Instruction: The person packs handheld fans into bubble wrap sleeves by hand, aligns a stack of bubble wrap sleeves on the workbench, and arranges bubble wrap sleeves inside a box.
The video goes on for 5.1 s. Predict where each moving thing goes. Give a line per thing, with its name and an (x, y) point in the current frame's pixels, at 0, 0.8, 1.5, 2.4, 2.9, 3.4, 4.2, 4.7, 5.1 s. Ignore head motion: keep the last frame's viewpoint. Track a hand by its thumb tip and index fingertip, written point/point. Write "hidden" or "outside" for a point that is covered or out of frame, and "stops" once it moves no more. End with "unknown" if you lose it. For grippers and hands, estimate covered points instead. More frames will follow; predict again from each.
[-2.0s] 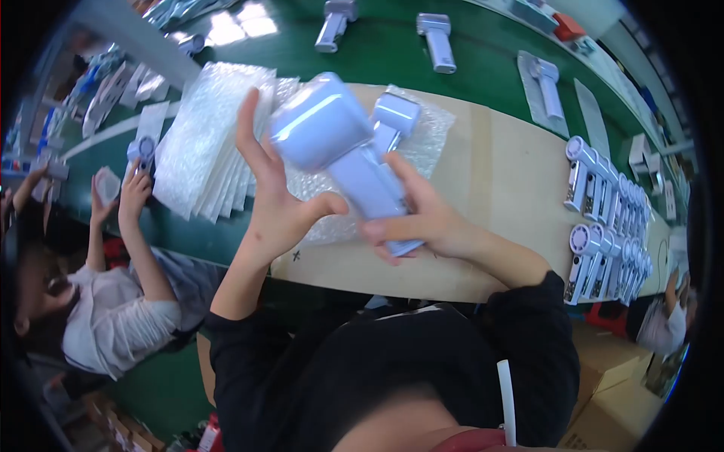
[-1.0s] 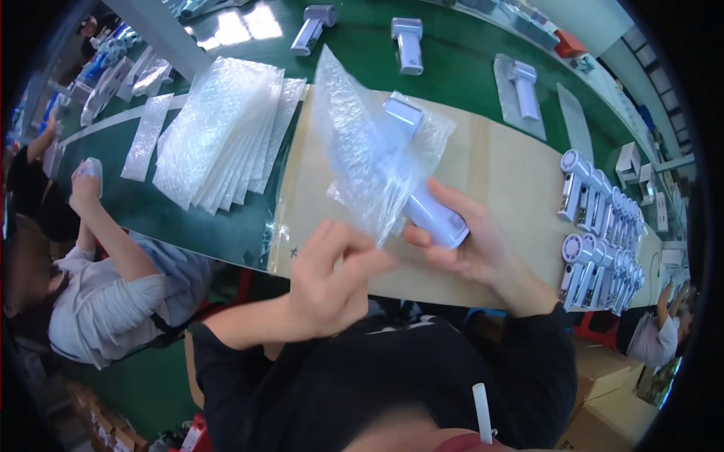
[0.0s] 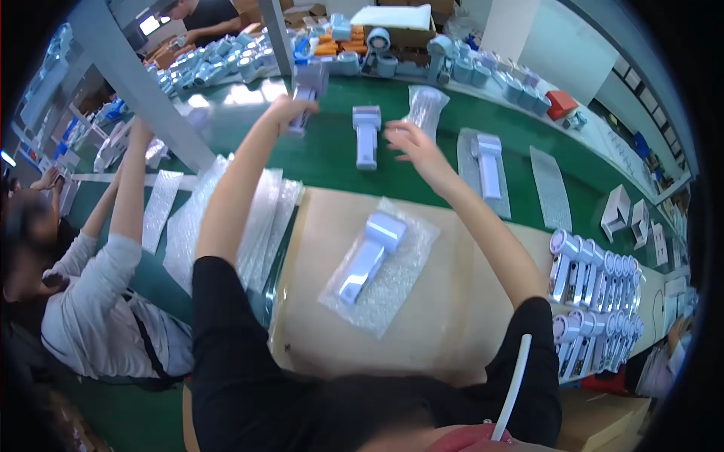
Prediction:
lavender handheld fan: (305, 94) (97, 430) (71, 412) (184, 313) (476, 264) (449, 270) (353, 340) (339, 346) (351, 331)
bubble wrap sleeve: (204, 220) (204, 220) (204, 220) (204, 220) (221, 223) (222, 238) (300, 282) (300, 291) (328, 331)
right hand: (393, 131)/(392, 122) (440, 281)/(416, 282) (376, 310)/(363, 317) (436, 292)/(393, 299) (464, 284)/(464, 251) (466, 245)/(437, 248) (375, 358)/(375, 335) (373, 359)/(370, 333) (419, 272)/(368, 306)

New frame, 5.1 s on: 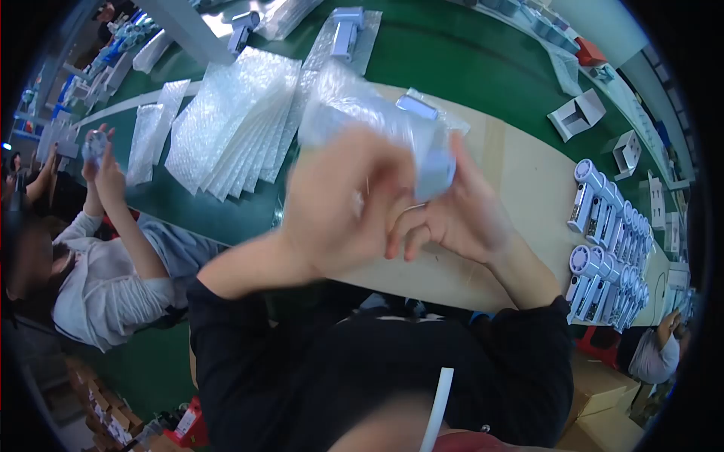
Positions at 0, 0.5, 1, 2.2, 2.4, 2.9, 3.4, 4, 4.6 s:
lavender handheld fan: (390, 147) (484, 35) (489, 27) stops
lavender handheld fan: (345, 32) (345, 32) (378, 7) (98, 186) (72, 197) (472, 84) (579, 169) (591, 175) (534, 238)
bubble wrap sleeve: (362, 124) (479, 32) (489, 27) stops
bubble wrap sleeve: (337, 47) (337, 47) (417, 20) (501, 164) (497, 161) (485, 167) (525, 143) (514, 174) (517, 171)
left hand: (380, 158)/(391, 148) (405, 38)/(372, 9) (392, 24)/(385, 27) (46, 206)/(68, 107) (36, 213)/(34, 157) (472, 55)/(445, 20) (537, 172)/(532, 149) (501, 231)/(506, 220) (517, 197)/(515, 194)
right hand: (454, 139)/(395, 176) (479, 51)/(472, 37) (447, 45)/(436, 41) (493, 173)/(478, 172) (497, 170)/(491, 163) (521, 169)/(540, 154) (571, 184)/(537, 182) (577, 191)/(562, 183) (523, 267)/(536, 259)

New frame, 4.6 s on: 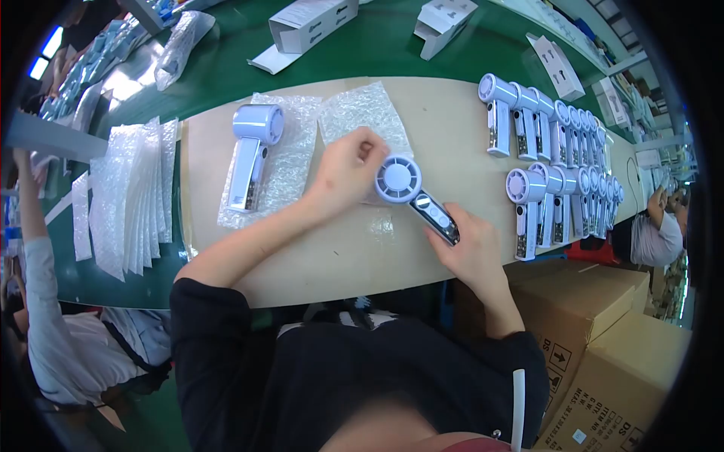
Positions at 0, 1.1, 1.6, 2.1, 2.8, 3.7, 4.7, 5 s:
lavender handheld fan: (415, 197) (279, 76) (174, 51) stops
lavender handheld fan: (251, 154) (251, 154) (254, 145) (265, 136) (20, 297) (42, 333) (42, 331) (26, 210)
bubble wrap sleeve: (364, 130) (281, 70) (174, 51) stops
bubble wrap sleeve: outside outside outside outside outside outside (120, 183) (120, 183)
left hand: (387, 156)/(385, 153) (297, 169)/(277, 116) (265, 177)/(225, 130) (269, 159)/(236, 104) unknown
right hand: (432, 229)/(446, 213) (339, 68)/(325, 57) (297, 65)/(306, 42) (300, 170)/(294, 147) (303, 162)/(299, 137) outside (221, 145)/(216, 132) (296, 176)/(289, 163)

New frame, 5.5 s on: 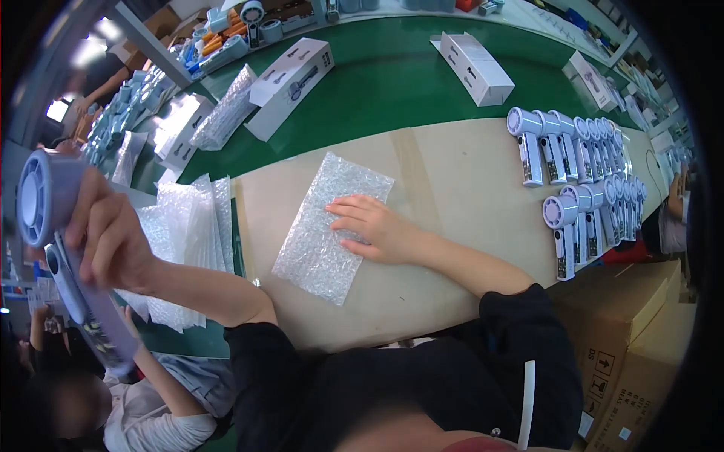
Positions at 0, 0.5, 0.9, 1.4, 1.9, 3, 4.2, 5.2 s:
lavender handheld fan: (70, 260) (66, 330) (279, 121) (450, 162) (468, 151) (381, 204) (360, 227) (364, 154)
bubble wrap sleeve: (333, 227) (333, 227) (333, 227) (333, 227) (346, 219) (316, 195) (351, 203) (374, 143)
left hand: (36, 277)/(48, 197) (47, 319)/(44, 292) (329, 98)/(244, 37) (423, 164)/(376, 85) (351, 259)/(354, 235) (347, 211)/(346, 209) (383, 266)/(389, 267) (372, 245)/(366, 220)
right hand: (348, 246)/(338, 231) (348, 244)/(339, 228) (354, 216)/(341, 210) (450, 160)/(411, 212) (459, 179)/(488, 152) (403, 253)/(395, 229) (411, 222)/(388, 236) (401, 195)/(417, 159)

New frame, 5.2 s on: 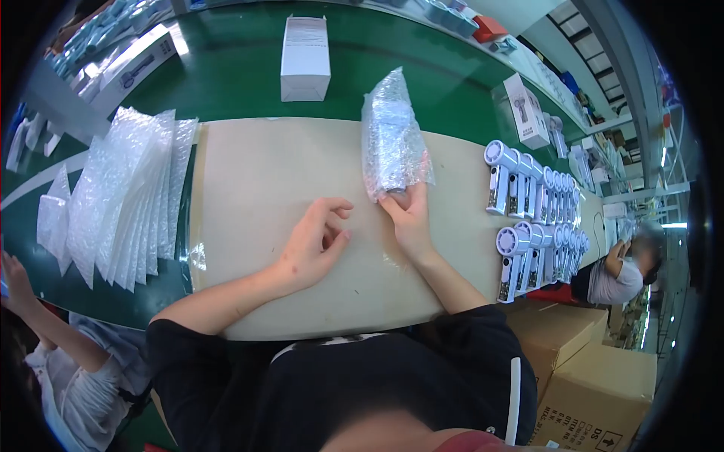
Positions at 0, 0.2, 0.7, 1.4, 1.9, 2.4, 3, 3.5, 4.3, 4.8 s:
lavender handheld fan: (393, 145) (372, 134) (344, 49) stops
bubble wrap sleeve: (395, 136) (374, 128) (344, 47) stops
left hand: (345, 235)/(346, 209) (343, 235)/(348, 216) (349, 243)/(353, 233) (514, 224)/(544, 226) (541, 222)/(537, 233) (551, 270)/(532, 265) (556, 270)/(527, 260) (550, 297)/(527, 213) (122, 149)/(236, 18) (178, 191)/(259, 5)
right hand: (385, 192)/(407, 161) (375, 183)/(394, 153) (310, 180)/(299, 161) (319, 209)/(310, 187) (317, 211)/(313, 191) (319, 212)/(314, 191) (322, 214)/(317, 192) (323, 213)/(318, 191) stops

